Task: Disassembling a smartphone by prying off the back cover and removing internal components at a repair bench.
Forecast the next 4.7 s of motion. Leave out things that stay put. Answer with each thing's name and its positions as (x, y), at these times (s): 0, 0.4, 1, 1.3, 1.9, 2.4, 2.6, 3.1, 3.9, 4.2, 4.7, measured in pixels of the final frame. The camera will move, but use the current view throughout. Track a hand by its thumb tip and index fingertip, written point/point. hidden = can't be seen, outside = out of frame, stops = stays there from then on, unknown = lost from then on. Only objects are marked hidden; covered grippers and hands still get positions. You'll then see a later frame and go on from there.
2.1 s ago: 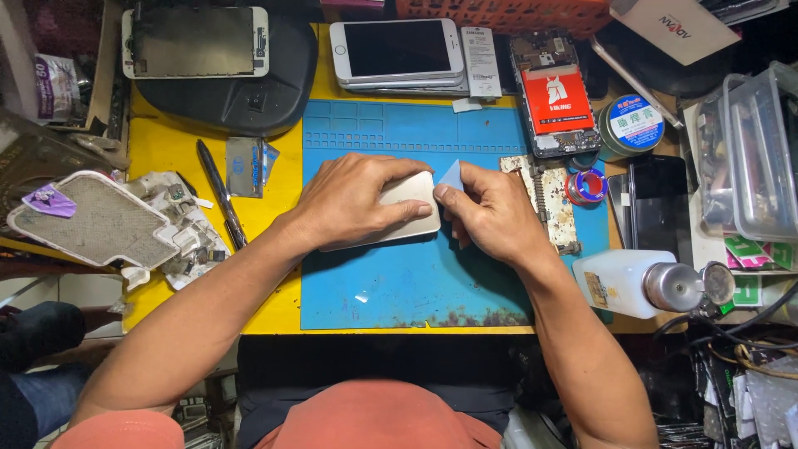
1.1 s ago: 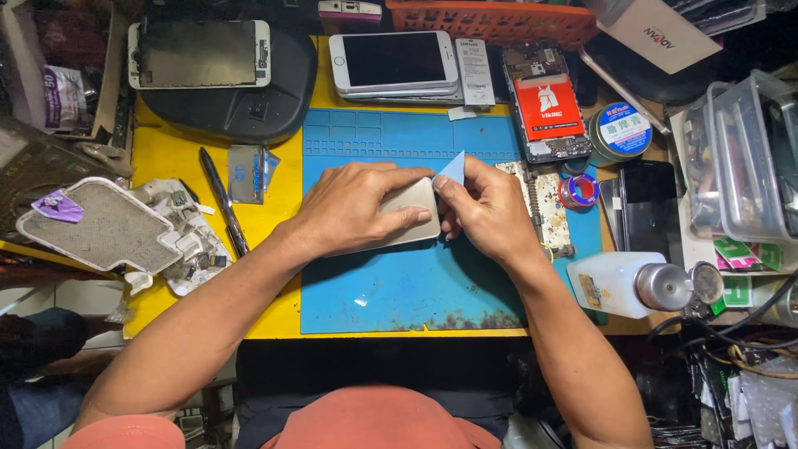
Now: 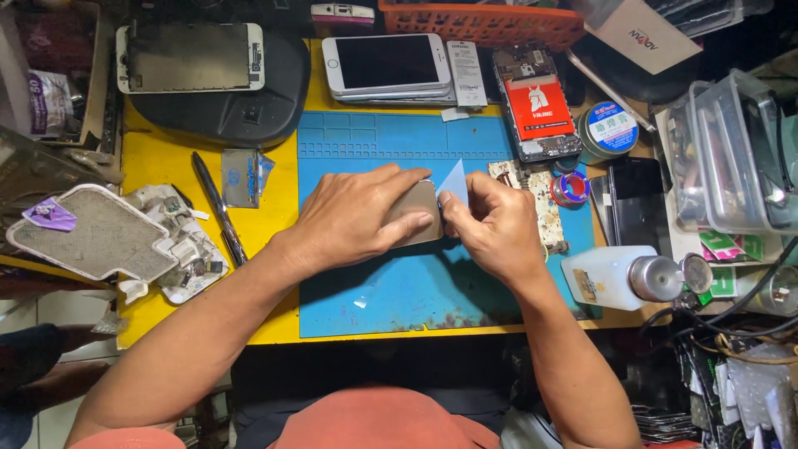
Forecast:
gold smartphone: (384, 217) (384, 216) (383, 217) (382, 213) (380, 207) (380, 208) (384, 207) (390, 198) stops
light blue plastic pry card: (453, 186) (450, 191) (452, 199) (452, 203) (454, 196) (455, 166) (458, 165) (456, 162) (460, 157) (460, 159) (450, 171)
left hand: (427, 218)/(427, 174) (424, 214)/(418, 184) (422, 211)/(418, 184) (420, 205)/(416, 180) (413, 191)/(406, 168) (408, 175)/(398, 163) (414, 170)/(405, 161) (401, 160)/(407, 137) (410, 169)/(416, 146) (416, 176)/(414, 146) (411, 166)/(410, 141)
right hand: (438, 192)/(451, 219) (442, 196)/(452, 219) (438, 206)/(450, 232) (437, 207)/(451, 232) (435, 205)/(443, 228) (443, 169)/(450, 186) (443, 167)/(443, 183) (444, 165)/(442, 179) (449, 159)/(445, 174) (454, 162)/(450, 177) (444, 172)/(447, 188)

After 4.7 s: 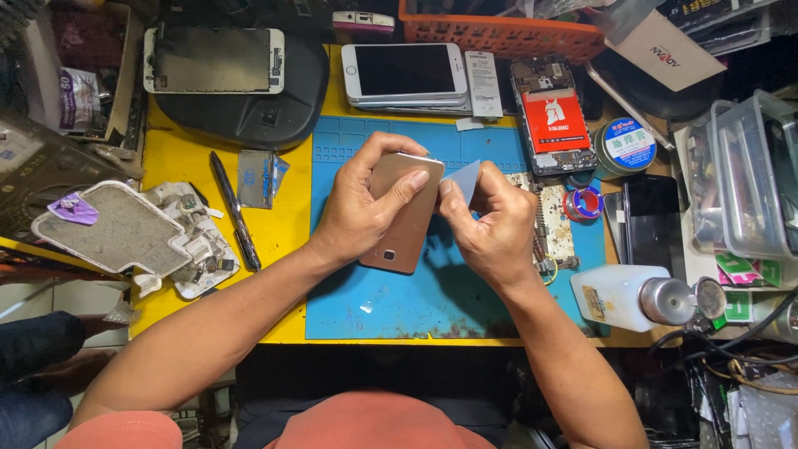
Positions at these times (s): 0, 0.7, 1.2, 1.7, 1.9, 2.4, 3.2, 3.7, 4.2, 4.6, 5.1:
gold smartphone: (400, 213) (397, 211) (392, 205) (390, 208) (388, 208) (391, 207) (397, 199) (390, 194) (389, 190) (392, 191) (399, 200)
light blue plastic pry card: (461, 182) (454, 186) (441, 196) (440, 199) (439, 198) (442, 200) (451, 192) (440, 206) (445, 198) (447, 196) (454, 189)
left hand: (422, 176)/(422, 151) (418, 171)/(416, 149) (411, 160)/(406, 140) (406, 160)/(401, 141) (405, 160)/(398, 138) (403, 160)/(399, 147) (414, 167)/(412, 135) (400, 157)/(396, 131) (402, 157)/(393, 131) (405, 161)/(395, 135) (416, 171)/(412, 146)
right hand: (455, 183)/(457, 199) (444, 186)/(443, 205) (428, 198)/(440, 218) (429, 204)/(439, 222) (428, 205)/(433, 220) (429, 203)/(430, 221) (440, 197)/(434, 209) (429, 210)/(436, 223) (431, 201)/(441, 220) (432, 199)/(445, 218) (447, 192)/(445, 209)

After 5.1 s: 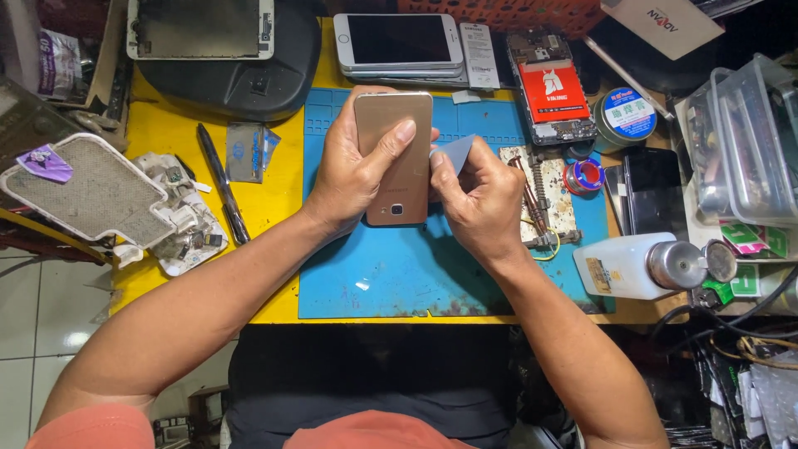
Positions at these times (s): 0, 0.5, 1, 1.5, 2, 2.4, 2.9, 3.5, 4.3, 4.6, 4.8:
gold smartphone: (395, 158) (400, 161) (398, 161) (392, 160) (397, 146) (390, 141) (379, 131) (392, 119) (388, 123) (374, 107) (370, 105)
light blue plastic pry card: (453, 153) (458, 149) (446, 170) (441, 174) (450, 159) (445, 164) (437, 175) (457, 158) (449, 169) stops
left hand: (412, 125)/(408, 101) (419, 134)/(408, 118) (424, 127)/(412, 119) (407, 119)/(398, 112) (437, 139)/(427, 129) (428, 129)/(423, 119) (408, 121)/(409, 110) (434, 153)/(437, 122) (430, 153)/(431, 135) (421, 133)/(422, 116) (421, 134)/(418, 113)
right hand: (446, 156)/(443, 175) (457, 151)/(455, 171) (435, 172)/(436, 192) (431, 176)/(435, 198) (447, 164)/(443, 180) (445, 170)/(440, 187) (424, 178)/(422, 199) (439, 164)/(439, 181) (432, 174)/(427, 193) (431, 172)/(427, 192) (427, 173)/(421, 195)

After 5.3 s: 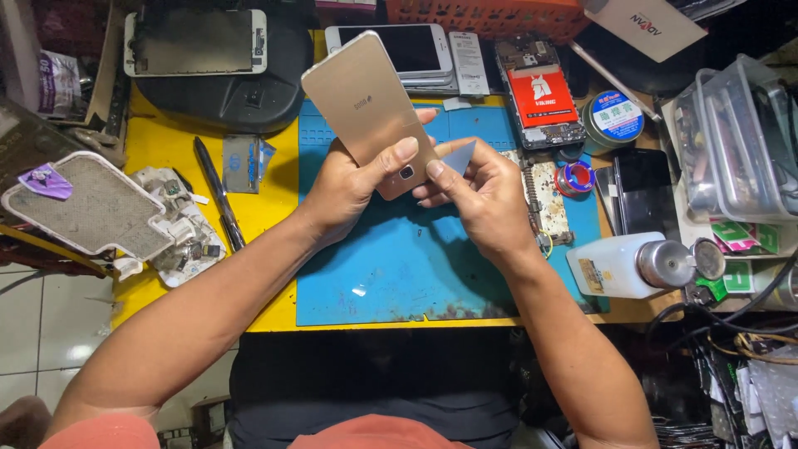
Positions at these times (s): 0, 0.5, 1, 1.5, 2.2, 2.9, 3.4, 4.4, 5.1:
gold smartphone: (372, 118) (387, 186) (389, 187) (387, 186) (385, 178) (392, 189) (394, 182) (395, 175) (393, 169)
light blue plastic pry card: (458, 157) (463, 161) (461, 149) (458, 153) (453, 158) (461, 146) (463, 137) (448, 176) (436, 169)
left hand: (417, 141)/(420, 106) (417, 254)/(438, 155) (424, 230)/(435, 148) (425, 221)/(432, 143) (425, 208)/(421, 127) (414, 168)/(406, 157) (413, 152)/(413, 140) (409, 143)/(409, 130) (406, 136)/(400, 116)
right hand: (431, 162)/(427, 156) (442, 175)/(447, 184) (453, 160)/(452, 157) (447, 164)/(451, 166) (438, 170)/(447, 174) (449, 162)/(456, 163) (465, 142)/(458, 145) (442, 170)/(444, 158) (436, 175)/(444, 149)

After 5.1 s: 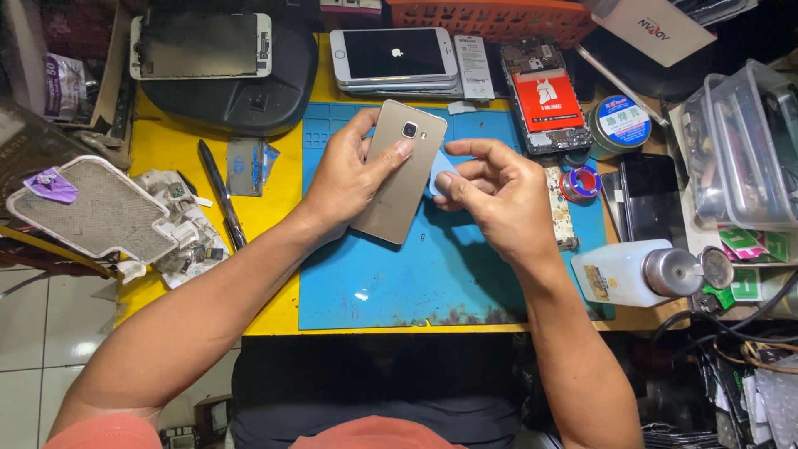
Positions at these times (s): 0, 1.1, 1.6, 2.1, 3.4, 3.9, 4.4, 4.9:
gold smartphone: (398, 172) (402, 172) (396, 164) (394, 162) (387, 153) (413, 156) (399, 202) (400, 202)
light blue plastic pry card: (440, 172) (438, 170) (428, 180) (436, 173) (431, 205) (474, 181) (472, 169) (476, 166)
left hand: (411, 139)/(405, 120) (409, 141)/(402, 121) (399, 131)/(393, 112) (396, 129)/(391, 110) (387, 118)/(380, 99) (405, 135)/(360, 65) (425, 252)/(450, 167) (432, 248)/(449, 163)
right hand: (440, 178)/(448, 153) (440, 168)/(454, 164) (424, 184)/(434, 179) (433, 175)/(443, 171) (421, 212)/(429, 207) (456, 197)/(466, 178) (467, 180)/(466, 188) (468, 173)/(483, 172)

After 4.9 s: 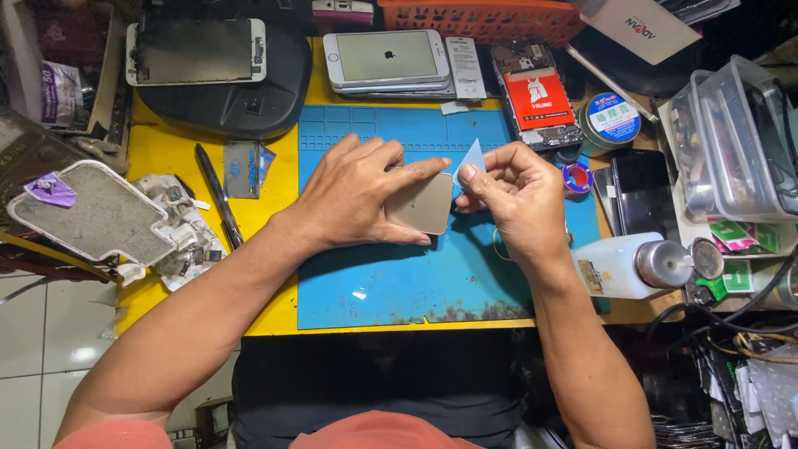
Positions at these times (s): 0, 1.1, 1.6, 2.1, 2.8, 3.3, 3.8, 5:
gold smartphone: (397, 201) (393, 189) (397, 196) (399, 191) (406, 189) (409, 188) (404, 179) (386, 160)
light blue plastic pry card: (470, 163) (456, 174) (460, 156) (459, 163) (456, 165) (456, 173) (447, 180) (426, 196)
left hand: (429, 246)/(443, 161) (438, 223)/(430, 129) (432, 209)/(433, 125) (435, 200)/(425, 114) (425, 171)/(425, 107) (421, 168)/(423, 109) (403, 148)/(406, 99) (423, 150)/(372, 85)
right hand: (462, 171)/(477, 170) (445, 185)/(455, 186) (456, 161)/(459, 166) (456, 164)/(459, 172) (447, 169)/(455, 176) (444, 174)/(456, 181) (438, 180)/(450, 187) (416, 200)/(438, 209)

